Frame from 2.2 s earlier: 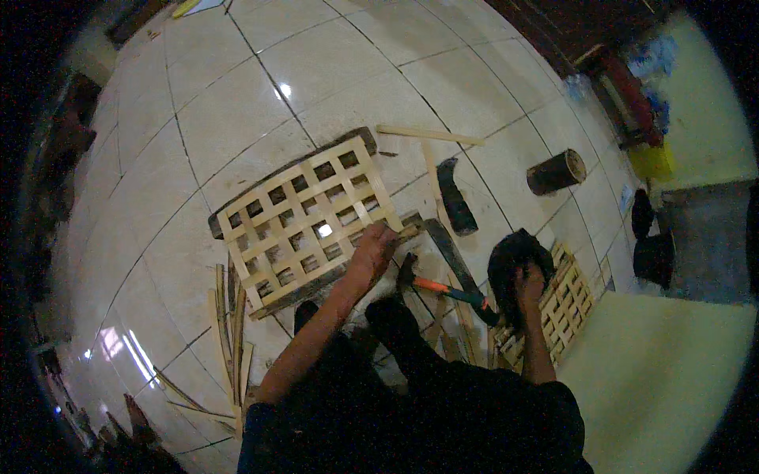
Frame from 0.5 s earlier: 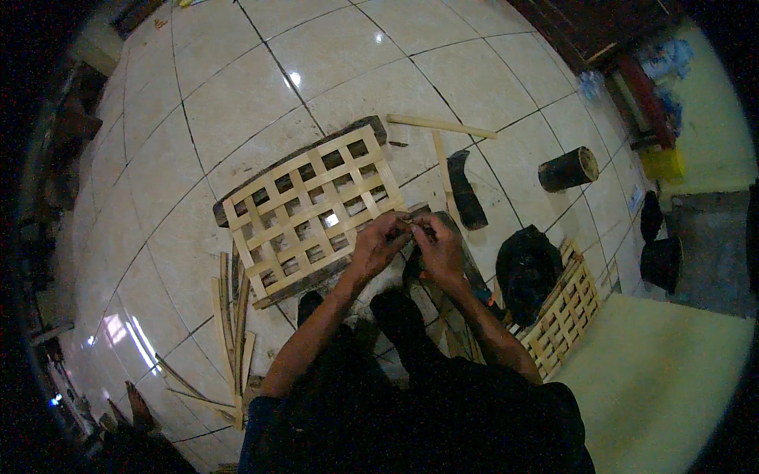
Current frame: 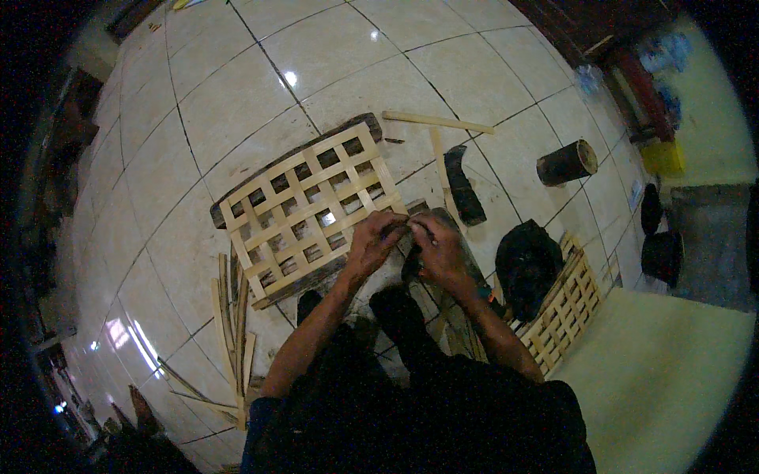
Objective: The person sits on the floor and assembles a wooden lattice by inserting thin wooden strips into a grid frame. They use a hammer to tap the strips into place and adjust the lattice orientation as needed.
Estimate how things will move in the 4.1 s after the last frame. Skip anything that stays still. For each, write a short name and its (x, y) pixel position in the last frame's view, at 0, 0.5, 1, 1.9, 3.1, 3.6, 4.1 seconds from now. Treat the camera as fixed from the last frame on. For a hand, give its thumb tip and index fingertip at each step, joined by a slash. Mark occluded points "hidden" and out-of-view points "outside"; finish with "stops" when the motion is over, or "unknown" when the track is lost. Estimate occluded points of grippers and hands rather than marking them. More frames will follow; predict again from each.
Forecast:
claw hammer with orange and green handle: (478, 290) (440, 279) (467, 279) (453, 260) (457, 259) (454, 257) (437, 249)
right hand: (416, 234)/(419, 223) (447, 292)/(449, 280) (462, 289)/(458, 285) (439, 276)/(442, 268) (449, 270)/(446, 263) (444, 276)/(445, 263) (443, 273)/(446, 258)

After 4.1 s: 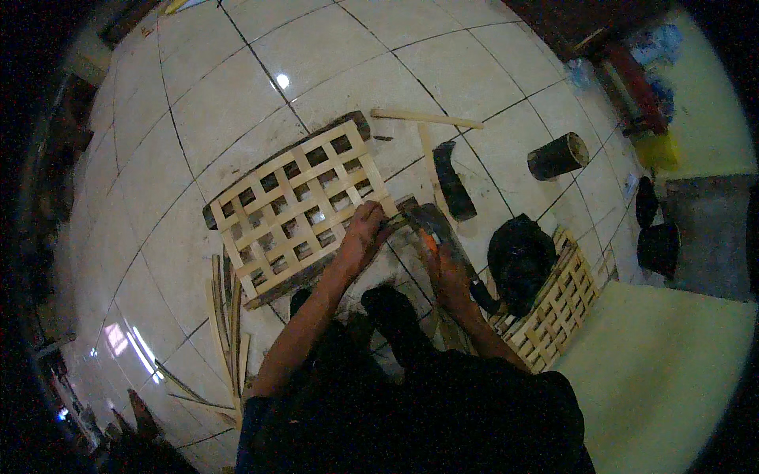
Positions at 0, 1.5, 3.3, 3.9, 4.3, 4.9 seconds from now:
claw hammer with orange and green handle: (431, 243) (428, 271) stops
woven wooden lattice panel: (302, 209) (302, 209) (315, 199) (307, 200) stops
left hand: (393, 229)/(385, 214) (262, 296)/(254, 285) (265, 259)/(268, 266) (261, 260)/(265, 268) stops
right hand: (438, 268)/(441, 253) (528, 238)/(532, 231) (315, 272)/(306, 264) (320, 274)/(305, 265) (318, 271)/(300, 262) (319, 271)/(299, 267)

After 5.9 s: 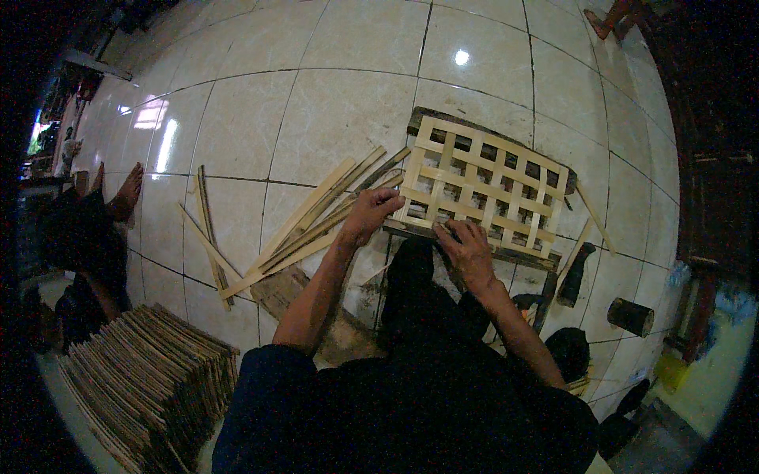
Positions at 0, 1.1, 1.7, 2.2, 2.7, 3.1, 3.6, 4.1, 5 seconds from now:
claw hammer with orange and green handle: (525, 306) (525, 306) (525, 306) (525, 306) (525, 306) (520, 310) (515, 314) (519, 320) (428, 258)
left hand: (404, 202)/(407, 202) (387, 199)/(384, 191) (356, 178)/(357, 172) (442, 242)/(450, 231) (504, 299)/(524, 286) (486, 293)/(501, 276) (397, 232)/(396, 223) (390, 229)/(388, 220) (390, 230)/(386, 221)
right hand: (451, 246)/(438, 227) (479, 261)/(484, 242) (546, 362)/(553, 363) (552, 356)/(561, 356) (537, 309)/(536, 309) (496, 285)/(498, 286) (504, 326)/(520, 312) (513, 334)/(525, 323) (429, 268)/(433, 257)

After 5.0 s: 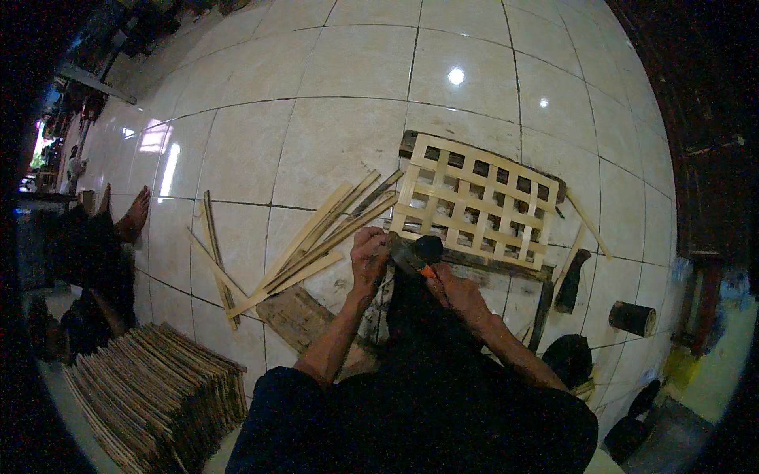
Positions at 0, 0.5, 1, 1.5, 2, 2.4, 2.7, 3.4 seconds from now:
claw hammer with orange and green handle: (427, 271) (424, 258) (429, 266) (424, 261) (427, 260) (478, 275) (505, 332) (507, 327)
left hand: (391, 246)/(387, 238) (392, 246)/(389, 237) (385, 233)/(385, 222) (384, 233)/(385, 222) (381, 232)/(385, 221) (386, 227)/(382, 213) (457, 261)/(470, 242) (457, 256)/(468, 240)
right hand: (429, 281)/(432, 270) (431, 270)/(436, 267) (431, 275)/(431, 263) (429, 271)/(431, 256) (426, 268)/(435, 261) (478, 290)/(486, 278) (502, 343)/(509, 340) (454, 296)/(456, 287)

